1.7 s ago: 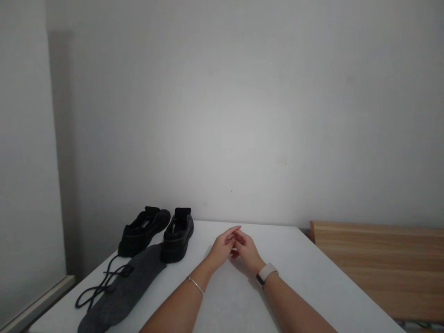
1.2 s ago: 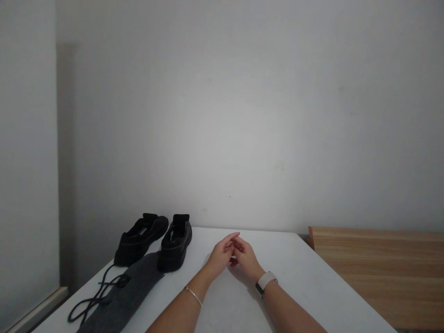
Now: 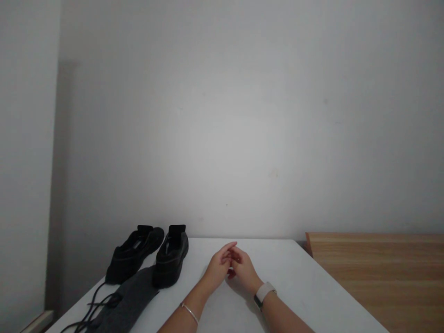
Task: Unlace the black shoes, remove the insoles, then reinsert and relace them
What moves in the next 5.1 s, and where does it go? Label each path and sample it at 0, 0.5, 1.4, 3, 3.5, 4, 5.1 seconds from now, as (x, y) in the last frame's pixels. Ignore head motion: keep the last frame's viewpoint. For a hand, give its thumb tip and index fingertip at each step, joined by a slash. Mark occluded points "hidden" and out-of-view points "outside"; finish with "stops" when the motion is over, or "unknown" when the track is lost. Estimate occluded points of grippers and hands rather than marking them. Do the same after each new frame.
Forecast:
black shoe: (171, 257) (171, 257) (171, 257) (169, 253) (172, 247) (203, 238) (219, 273)
left hand: (234, 262)/(237, 243) (234, 261)/(236, 243) (233, 263)/(236, 244) (237, 257)/(239, 253) (242, 258)/(244, 255) (205, 235)/(209, 237) (222, 241)/(217, 252)
right hand: (230, 264)/(223, 253) (230, 264)/(224, 254) (230, 264)/(224, 254) (160, 279)/(164, 251) (177, 248)/(175, 245) (226, 244)/(224, 249) outside

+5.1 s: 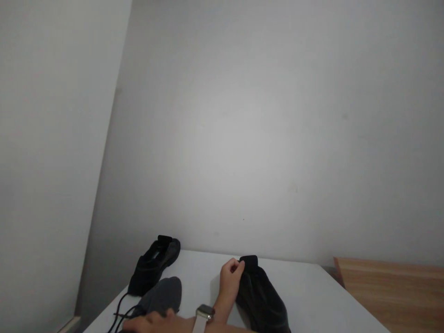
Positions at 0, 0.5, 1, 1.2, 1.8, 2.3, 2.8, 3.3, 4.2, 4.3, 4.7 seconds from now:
black shoe: (262, 298) (258, 301) (267, 313) (267, 313) (267, 313) (267, 313) (267, 313) (271, 314) (268, 317) stops
gray insole: (159, 302) (150, 313) (218, 255) (224, 263) (240, 263) (239, 259) (290, 260) (288, 292) (277, 312) hidden hidden
right hand: outside outside (240, 250)/(232, 242) (263, 265)/(255, 262) (261, 282)/(256, 262) (253, 275)/(243, 267) (291, 268)/(287, 272) (293, 289)/(293, 297) (259, 285)/(256, 286) (257, 283)/(252, 284) (259, 293)/(253, 289)

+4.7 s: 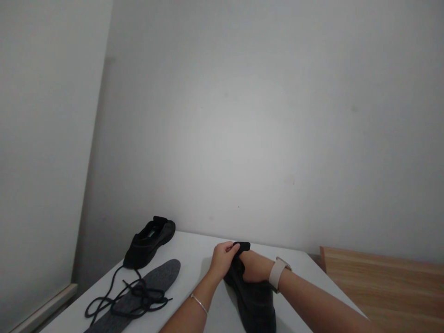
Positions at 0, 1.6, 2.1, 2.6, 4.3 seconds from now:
black shoe: (252, 293) (252, 293) (251, 294) (246, 299) (245, 283)
left hand: (240, 244)/(236, 256) (240, 245)/(235, 256) (241, 245)/(236, 258) (242, 246)/(239, 256) (237, 248)/(241, 246)
right hand: (247, 272)/(241, 269) (255, 284)/(249, 278) (261, 290)/(255, 296) (248, 298)/(242, 302) unknown

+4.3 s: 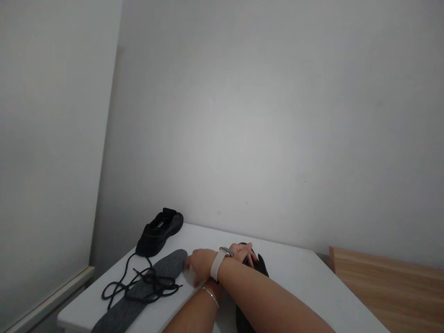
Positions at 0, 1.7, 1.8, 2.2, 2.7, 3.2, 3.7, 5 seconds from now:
black shoelace: (155, 285) (155, 285) (155, 285) (158, 282) (175, 249) (224, 230) (233, 243) (242, 235)
left hand: (247, 244)/(251, 242) (255, 248)/(257, 246) (254, 250)/(257, 246) (251, 242)/(254, 265) (248, 239)/(253, 245) (225, 219)/(231, 213) (224, 224)/(227, 225) (246, 231)/(248, 237)

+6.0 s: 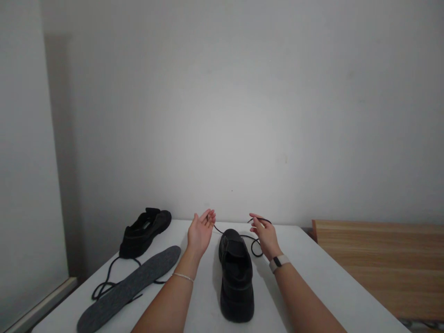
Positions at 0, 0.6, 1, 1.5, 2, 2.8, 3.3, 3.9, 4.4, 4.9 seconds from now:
black shoelace: (246, 237) (251, 247) stops
left hand: (201, 212)/(209, 211) (222, 226)/(224, 217) (227, 230)/(226, 226) (226, 239)/(226, 234) (226, 241)/(226, 236) (226, 237)/(229, 236) (224, 237)/(224, 235) (223, 242)/(221, 237) (223, 242)/(220, 239) (220, 242)/(221, 241)
right hand: (253, 217)/(251, 216) (244, 228)/(242, 228) (246, 238)/(245, 233) (246, 240)/(246, 237) (245, 241)/(245, 239) stops

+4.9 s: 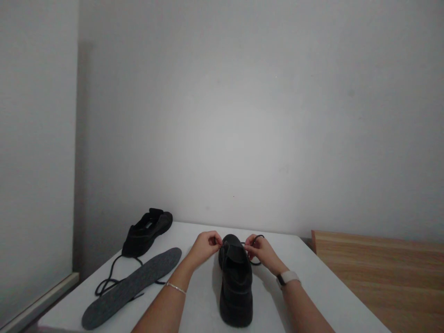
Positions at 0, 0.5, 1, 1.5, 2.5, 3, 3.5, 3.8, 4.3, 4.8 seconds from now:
black shoelace: (250, 251) (250, 251) (250, 251) (250, 251) (251, 243) (222, 243) (215, 247) stops
left hand: (221, 247)/(222, 246) (224, 244)/(220, 241) (225, 245)/(220, 243) (222, 242)/(222, 243) (224, 240)/(224, 245) (220, 244)/(223, 244) (217, 247)/(218, 246) (219, 248)/(219, 249) (218, 248)/(218, 250) (213, 247)/(212, 248)
right hand: (243, 246)/(246, 246) (243, 246)/(247, 246) (243, 246)/(246, 246) (242, 246)/(245, 246) (246, 248)/(249, 256) (242, 243)/(237, 245) (239, 240)/(235, 243) (241, 244)/(235, 243) (240, 238)/(237, 242) (234, 240)/(228, 242)

